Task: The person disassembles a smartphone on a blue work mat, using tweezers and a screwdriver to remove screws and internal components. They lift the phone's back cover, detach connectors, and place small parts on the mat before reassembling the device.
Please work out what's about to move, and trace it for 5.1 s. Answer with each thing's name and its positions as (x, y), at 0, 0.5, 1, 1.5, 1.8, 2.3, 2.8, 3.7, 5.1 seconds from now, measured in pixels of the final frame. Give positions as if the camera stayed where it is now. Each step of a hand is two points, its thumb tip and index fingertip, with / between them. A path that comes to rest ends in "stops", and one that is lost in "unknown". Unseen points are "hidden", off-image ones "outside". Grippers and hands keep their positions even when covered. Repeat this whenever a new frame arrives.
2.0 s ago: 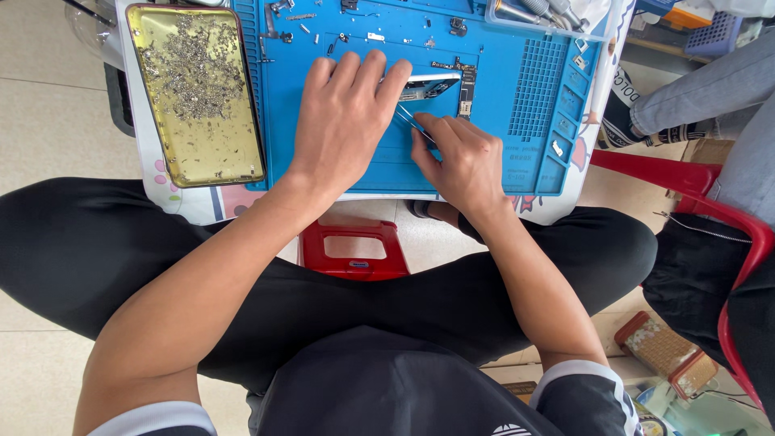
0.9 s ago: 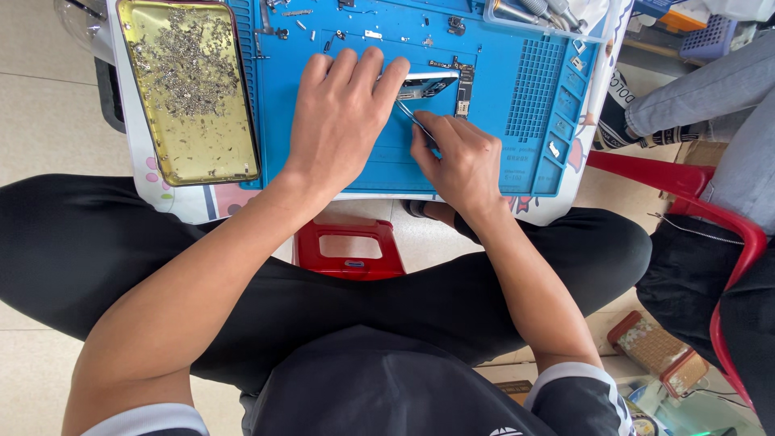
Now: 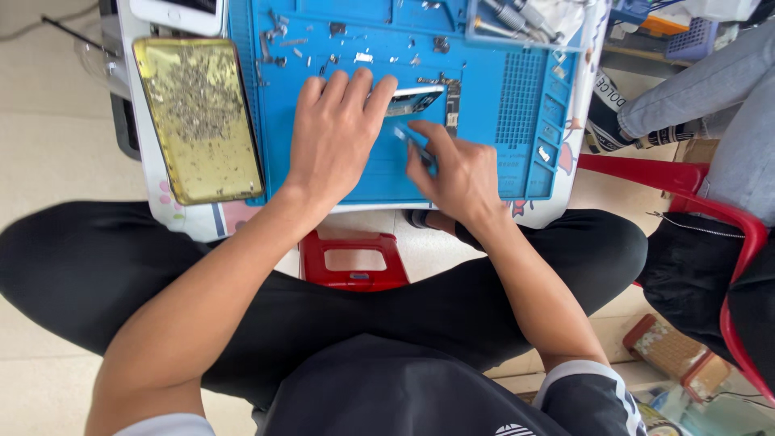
white opened smartphone housing: (402, 101) (402, 100) (419, 99) (416, 97) (416, 93) (416, 94) (413, 91) (411, 112) (411, 112)
metal tweezers: (415, 145) (608, 137) (516, 41) outside outside outside outside (506, 79) (496, 125)
small thin flex cable: hidden hidden hidden (408, 7) (408, 7) (407, 5) (433, 3) (440, 89) (433, 84)
left hand: (361, 95)/(383, 81) (367, 108)/(392, 81) (388, 94)/(407, 88) (383, 92)/(402, 77) (394, 83)/(405, 80) (393, 83)/(406, 75) (400, 118)/(421, 66) (409, 67)/(414, 71) (410, 76)/(417, 84)
right hand: (410, 144)/(412, 125) (590, 205)/(565, 88) (482, 44)/(477, 34) outside/(424, 8) outside outside outside/(449, 1) (469, 84)/(462, 82) (451, 101)/(443, 101)

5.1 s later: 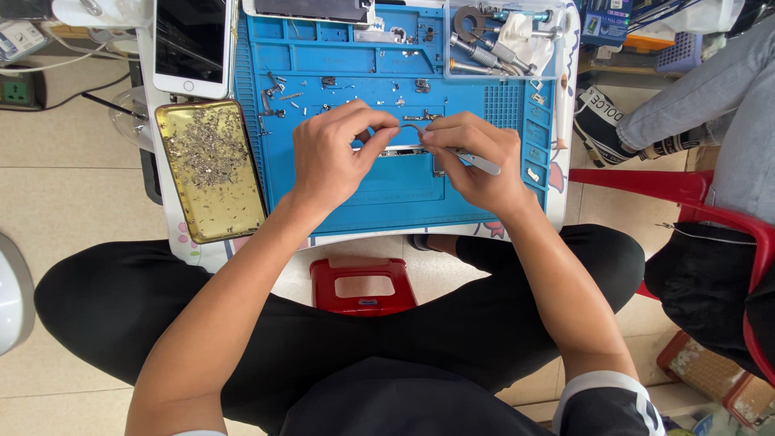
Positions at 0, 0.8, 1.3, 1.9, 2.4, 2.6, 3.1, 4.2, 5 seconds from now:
metal tweezers: (470, 157) (465, 154) (471, 130) (449, 172) (437, 168) (438, 169) (431, 169) stops
small thin flex cable: (411, 126) (407, 126) (408, 126) (405, 167) (399, 155) (397, 154) (393, 155) hidden hidden
left hand: (390, 120)/(397, 127) (388, 124)/(395, 129) (391, 127)/(399, 108) (402, 142)/(382, 130) (376, 155)/(382, 129) (377, 153)/(382, 131) (376, 150)/(381, 134) (379, 139)/(374, 143) (381, 144)/(374, 135)
right hand: (428, 139)/(419, 140) (420, 139)/(414, 140) (433, 129)/(431, 126) (426, 168)/(421, 167) (418, 159)/(412, 156) (416, 158)/(410, 156) (411, 160)/(406, 159) stops

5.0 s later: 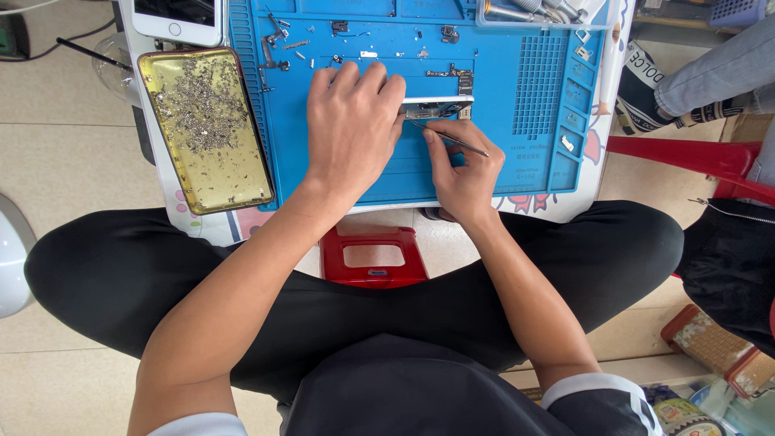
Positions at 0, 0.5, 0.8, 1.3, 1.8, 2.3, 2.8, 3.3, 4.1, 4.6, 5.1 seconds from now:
metal tweezers: (453, 140) (452, 141) (451, 140) (452, 140) (452, 140) (526, 159) (489, 164) stops
gray precision screwdriver: outside outside outside outside outside outside outside outside (452, 123) (440, 111) (436, 111)
left hand: (398, 106)/(391, 95) (394, 103)/(390, 100) (396, 102)/(390, 101) (395, 101)/(390, 99) (391, 96)/(389, 101) (392, 105)/(391, 100) (390, 109)/(387, 111) (389, 99)/(385, 103) (398, 109)/(385, 99) (392, 104)/(386, 93) (398, 107)/(386, 92)
right hand: (430, 130)/(427, 126) (429, 131)/(424, 128) (430, 130)/(425, 128) (430, 131)/(426, 127) (429, 131)/(426, 127) (518, 152)/(521, 135) (545, 115)/(534, 98) (565, 1)/outside (440, 123)/(445, 124) (445, 106)/(446, 105) (442, 104)/(445, 103)

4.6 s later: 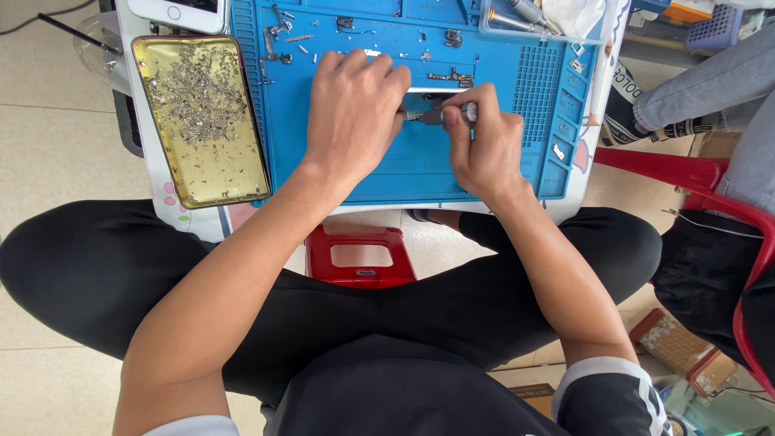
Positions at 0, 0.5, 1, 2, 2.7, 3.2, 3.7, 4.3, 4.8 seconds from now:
white opened smartphone housing: (417, 99) (415, 101) (416, 100) (415, 101) (414, 102) (410, 102) (406, 100) (396, 101) (396, 99)
left hand: (396, 103)/(391, 93) (401, 107)/(392, 92) (397, 106)/(391, 99) (400, 106)/(391, 94) (398, 105)/(392, 92) (399, 98)/(394, 89) (397, 97)/(385, 71) (393, 101)/(377, 77) (396, 108)/(373, 74)
right hand: (453, 109)/(452, 108) (449, 107)/(450, 106) (445, 108)/(447, 107) (444, 108)/(447, 109) (445, 106)/(447, 107) (427, 94)/(424, 84) (421, 79)/(413, 79) (408, 78)/(413, 78) (407, 78)/(402, 72)

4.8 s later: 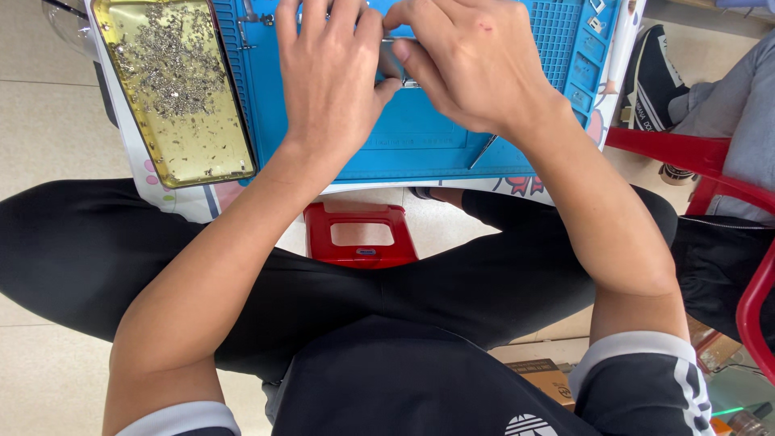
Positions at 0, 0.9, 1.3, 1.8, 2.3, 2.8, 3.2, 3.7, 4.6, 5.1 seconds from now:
white opened smartphone housing: (392, 62) (395, 62) (395, 63) (409, 62) (410, 62) (409, 63) (411, 60) (417, 58) (418, 64) (426, 63)
gray precision screwdriver: hidden hidden hidden (476, 70) (431, 109) (429, 106) (422, 108) (650, 77) outside outside
left hand: (394, 72)/(367, 33) (385, 55)/(366, 32) (394, 62)/(366, 25) (386, 61)/(375, 31) (363, 47)/(371, 39) (358, 46)/(369, 42) (356, 47)/(366, 42) (393, 54)/(373, 44) (401, 77)/(371, 56) (389, 91)/(378, 73)
right hand: (404, 35)/(398, 27) (409, 31)/(396, 26) (410, 32)/(395, 25) (455, 81)/(460, 75) (408, 101)/(408, 87) (405, 96)/(405, 86) (404, 96)/(403, 88) (645, 55)/(616, 54) outside (535, 129)/(525, 109)

